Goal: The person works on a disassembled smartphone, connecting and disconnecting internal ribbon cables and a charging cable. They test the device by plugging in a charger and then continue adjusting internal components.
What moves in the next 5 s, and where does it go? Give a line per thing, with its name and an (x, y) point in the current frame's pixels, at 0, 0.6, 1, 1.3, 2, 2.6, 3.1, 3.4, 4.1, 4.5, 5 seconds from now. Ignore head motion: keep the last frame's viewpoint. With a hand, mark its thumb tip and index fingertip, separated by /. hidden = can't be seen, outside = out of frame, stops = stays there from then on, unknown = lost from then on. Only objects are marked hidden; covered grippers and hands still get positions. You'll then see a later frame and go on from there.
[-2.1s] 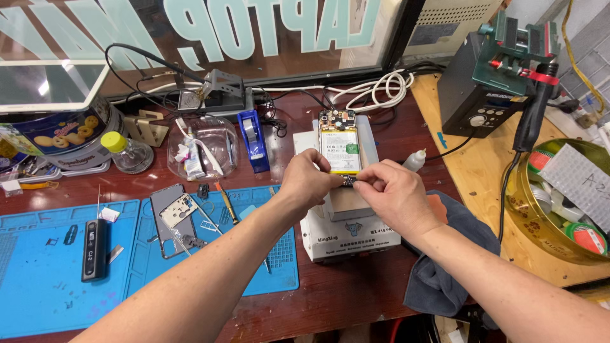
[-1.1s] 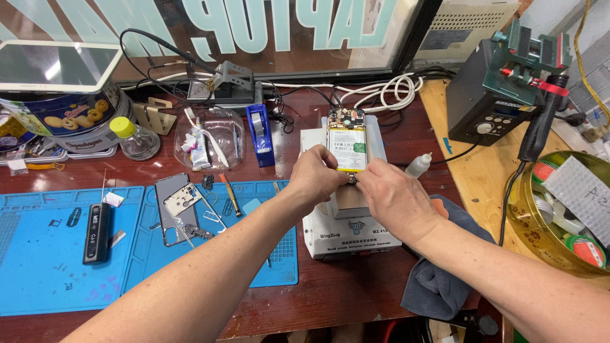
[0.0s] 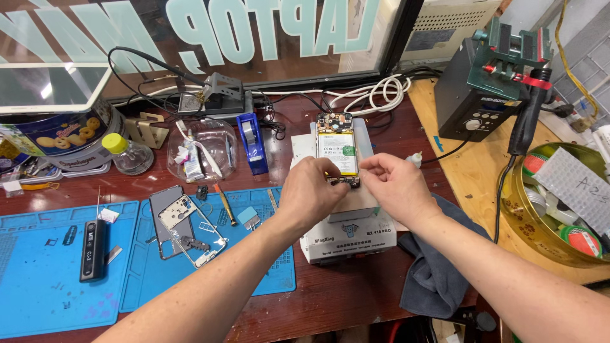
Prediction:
opened smartphone with exposed battery: (337, 151) (322, 166) (322, 166) (322, 166) (366, 151) (357, 150) (355, 152) (356, 150) stops
metal tweezers: (257, 263) (245, 266) (276, 210) (359, 155) (383, 175) (379, 178) stops
left hand: (342, 184)/(332, 177) (251, 246)/(234, 255) (282, 203)/(279, 207) (359, 158)/(359, 163) (353, 181)/(348, 178) (343, 175)/(339, 177) (343, 176)/(339, 179) (344, 177)/(339, 179) (343, 179)/(338, 179) (342, 177)/(339, 179) (338, 176)/(337, 169)
right hand: (360, 174)/(359, 167) (295, 174)/(292, 168) (365, 134)/(358, 129) (365, 161)/(348, 153) (382, 181)/(371, 166) (376, 183)/(365, 173) (373, 185)/(361, 174) stops

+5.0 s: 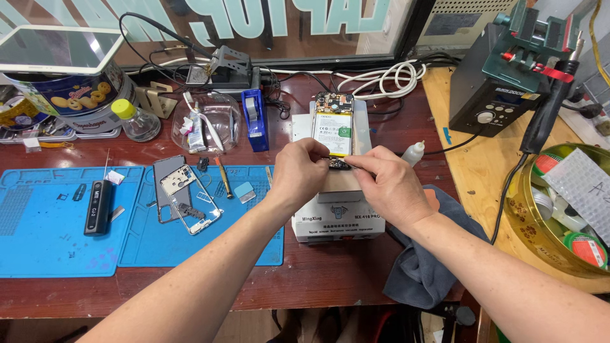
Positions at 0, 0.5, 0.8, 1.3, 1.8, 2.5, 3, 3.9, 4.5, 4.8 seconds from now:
left hand: (324, 160)/(325, 153) (327, 162)/(328, 159) (327, 161)/(328, 159) (328, 164)/(328, 161) (328, 163)/(327, 161) (327, 163)/(328, 161) (326, 165)/(327, 160) (331, 160)/(326, 155) (333, 158)/(330, 154) (339, 158)/(330, 156)
right hand: (356, 170)/(346, 161) (358, 172)/(349, 160) (358, 171)/(349, 161) (358, 171)/(350, 162) (357, 171)/(349, 160) (358, 172)/(351, 159) (359, 172)/(352, 164) (362, 169)/(357, 160) stops

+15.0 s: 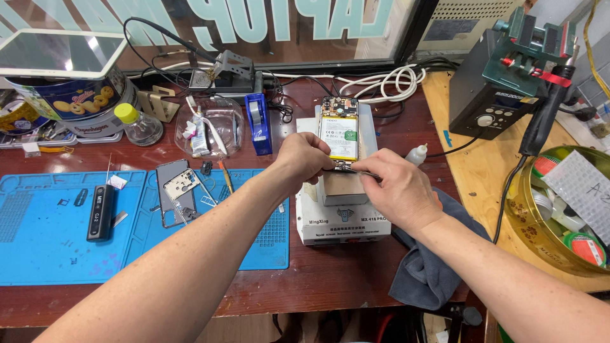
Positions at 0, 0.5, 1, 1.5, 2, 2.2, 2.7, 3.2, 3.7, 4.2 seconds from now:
metal tweezers: (367, 172) (369, 172) (369, 172) (375, 163) (363, 146) (362, 142) (358, 146) (371, 146) (377, 153) (378, 152)
right hand: (364, 176)/(357, 168) (362, 175)/(358, 168) (362, 173)/(357, 167) (363, 169)/(364, 160) (343, 168)/(348, 165) (344, 167)/(349, 161) (343, 168)/(349, 163) (352, 161)/(353, 155) (354, 170)/(360, 165) (355, 164)/(363, 164)

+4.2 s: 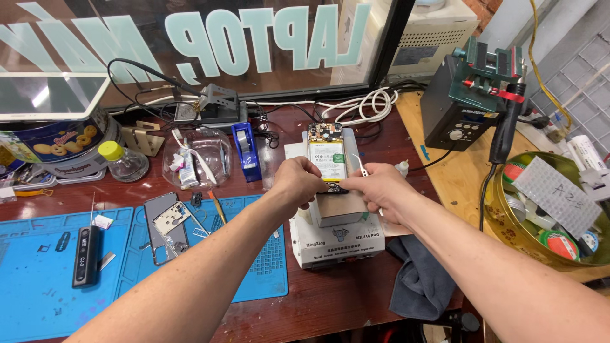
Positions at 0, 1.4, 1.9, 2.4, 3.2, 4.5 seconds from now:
opened smartphone with exposed battery: (328, 158) (335, 152) (316, 139) (340, 157) (346, 157) (340, 173)
metal tweezers: (363, 171) (356, 177) (342, 165) hidden hidden hidden
left hand: (327, 187)/(317, 179) (334, 165)/(332, 166) (310, 160)/(309, 157) (332, 137)/(330, 138) (331, 133)/(335, 130) (333, 143)/(333, 143)
right hand: (343, 184)/(350, 183) (351, 188)/(345, 185) (349, 168)/(346, 162) (350, 127)/(342, 120) (351, 130)/(346, 118) (357, 151)/(347, 119)

